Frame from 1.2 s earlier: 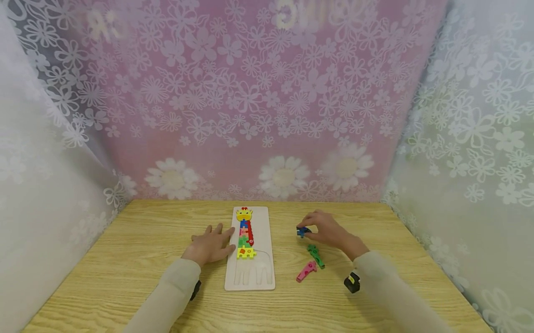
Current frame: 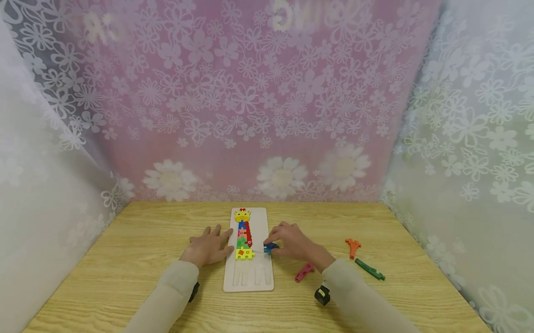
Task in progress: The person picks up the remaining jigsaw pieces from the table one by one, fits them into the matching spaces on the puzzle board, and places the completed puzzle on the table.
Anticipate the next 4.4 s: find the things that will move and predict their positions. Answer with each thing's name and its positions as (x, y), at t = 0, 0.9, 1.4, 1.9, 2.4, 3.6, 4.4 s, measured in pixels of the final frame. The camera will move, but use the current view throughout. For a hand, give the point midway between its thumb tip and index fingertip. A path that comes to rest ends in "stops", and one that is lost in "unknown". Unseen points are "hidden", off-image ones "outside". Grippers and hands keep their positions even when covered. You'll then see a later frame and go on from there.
blue curved puzzle piece: (271, 248) (263, 251) (261, 253) stops
right hand: (273, 248) (265, 250) (262, 253) stops

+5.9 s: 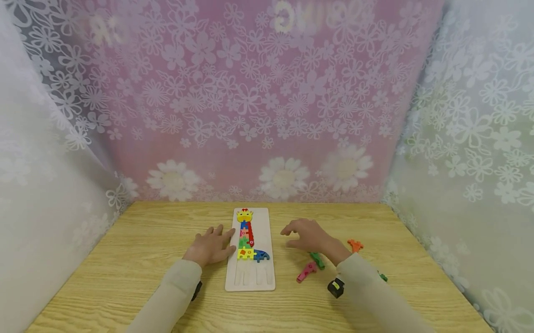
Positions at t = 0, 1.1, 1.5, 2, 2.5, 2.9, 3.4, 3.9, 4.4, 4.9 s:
pink leg puzzle piece: (307, 271) (300, 271) (299, 269) (300, 269) (301, 270) (302, 270) (296, 267) (281, 264) (269, 265) (259, 268)
right hand: (289, 239) (306, 262) (303, 268) (301, 274) (303, 272) (303, 271) (297, 267) (284, 262) (271, 265) (261, 268)

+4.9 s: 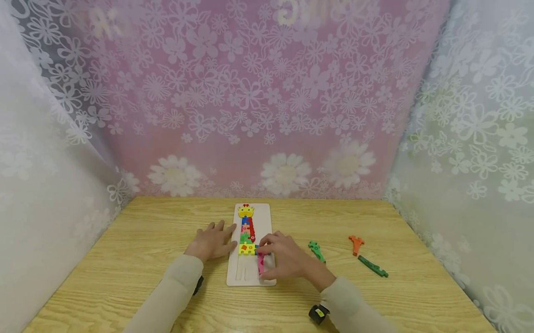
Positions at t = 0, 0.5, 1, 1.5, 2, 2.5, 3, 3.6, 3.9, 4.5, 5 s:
pink leg puzzle piece: (261, 265) (254, 267) (250, 267) (245, 268) (242, 269) stops
right hand: (263, 264) (256, 266) (251, 268) (246, 269) (243, 269) (242, 268) (241, 268) (244, 268) (253, 263) (296, 250) (311, 251)

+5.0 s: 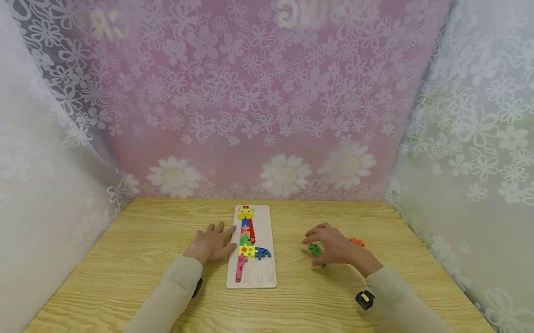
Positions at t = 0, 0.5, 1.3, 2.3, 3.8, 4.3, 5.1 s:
light green leg puzzle piece: (316, 253) (317, 253) (317, 256) (299, 249) (274, 255) (266, 258) (256, 264)
right hand: (312, 253) (316, 256) (317, 258) (301, 249) (274, 256) (265, 259) (255, 265)

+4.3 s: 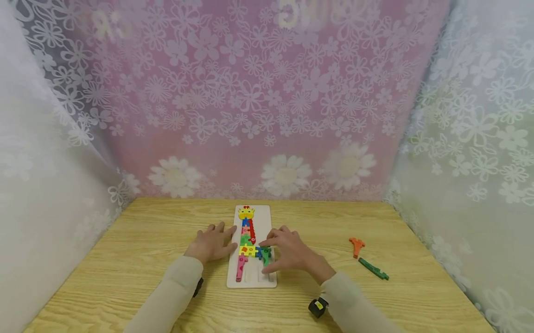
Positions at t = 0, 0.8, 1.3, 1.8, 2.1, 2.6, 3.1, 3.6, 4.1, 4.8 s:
light green leg puzzle piece: (266, 257) (257, 264) (251, 266) (249, 266) stops
right hand: (266, 259) (255, 265) (251, 267) (247, 269) (247, 268) (249, 267) (248, 268) (255, 263) (279, 255) (319, 245)

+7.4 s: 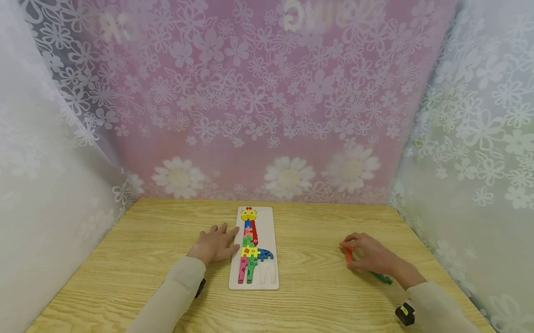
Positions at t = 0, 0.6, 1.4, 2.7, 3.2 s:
orange leg puzzle piece: (349, 254) (330, 246) (311, 245) (286, 254) (279, 257)
right hand: (347, 254) (330, 247) (310, 247) (287, 256) (278, 261)

